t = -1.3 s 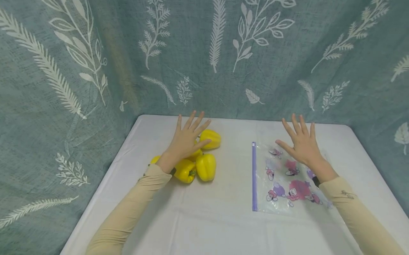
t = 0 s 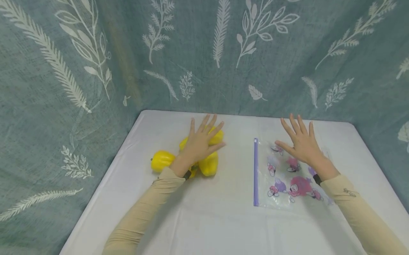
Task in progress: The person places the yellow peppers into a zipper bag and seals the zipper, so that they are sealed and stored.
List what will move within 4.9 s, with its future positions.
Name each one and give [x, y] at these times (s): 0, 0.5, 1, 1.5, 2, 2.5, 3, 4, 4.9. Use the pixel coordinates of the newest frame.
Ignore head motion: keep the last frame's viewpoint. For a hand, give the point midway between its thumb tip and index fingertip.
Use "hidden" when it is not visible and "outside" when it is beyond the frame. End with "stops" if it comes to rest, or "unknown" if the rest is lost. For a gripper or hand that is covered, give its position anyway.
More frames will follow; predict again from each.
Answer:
right hand: [269, 131] [263, 138] [256, 149] [253, 155] [251, 163] unknown

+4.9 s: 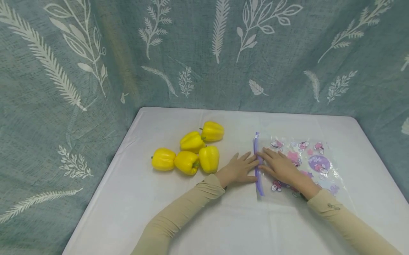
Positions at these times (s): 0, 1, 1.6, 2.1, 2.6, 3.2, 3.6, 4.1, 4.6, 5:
right hand: [248, 159] [253, 154] [255, 153] [257, 153] [258, 148] [261, 142] stops

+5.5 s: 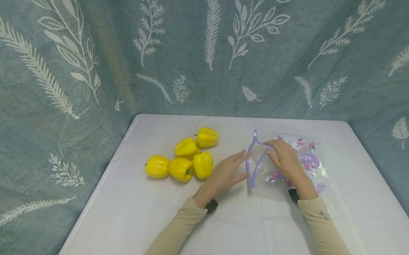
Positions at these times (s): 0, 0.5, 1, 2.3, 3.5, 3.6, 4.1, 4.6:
left hand: [240, 162] [230, 162] [213, 160] [161, 153] [152, 159] stops

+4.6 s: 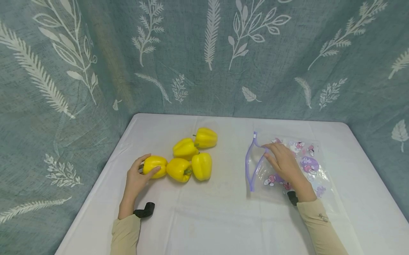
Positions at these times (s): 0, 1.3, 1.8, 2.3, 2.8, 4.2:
yellow bell pepper: [155, 167] [153, 157] [162, 154] [183, 151] [207, 151] [241, 153]
left hand: [149, 159] [145, 151] [155, 149] [175, 145] [200, 147] [234, 147]

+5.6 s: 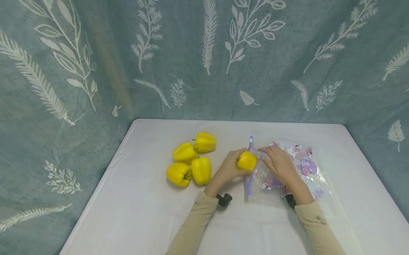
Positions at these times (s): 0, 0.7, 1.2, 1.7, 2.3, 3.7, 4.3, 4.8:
yellow bell pepper: [247, 161] [248, 161] [249, 159] [252, 158] [254, 159] [258, 160] stops

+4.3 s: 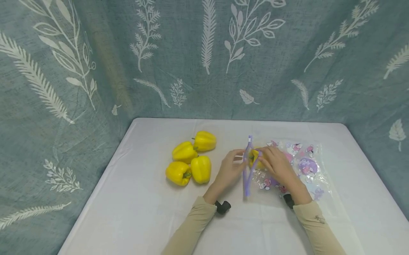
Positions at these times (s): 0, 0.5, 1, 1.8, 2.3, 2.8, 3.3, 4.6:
left hand: [236, 155] [232, 157] [225, 158] [203, 160] [190, 159] [177, 159] [168, 162] [170, 171]

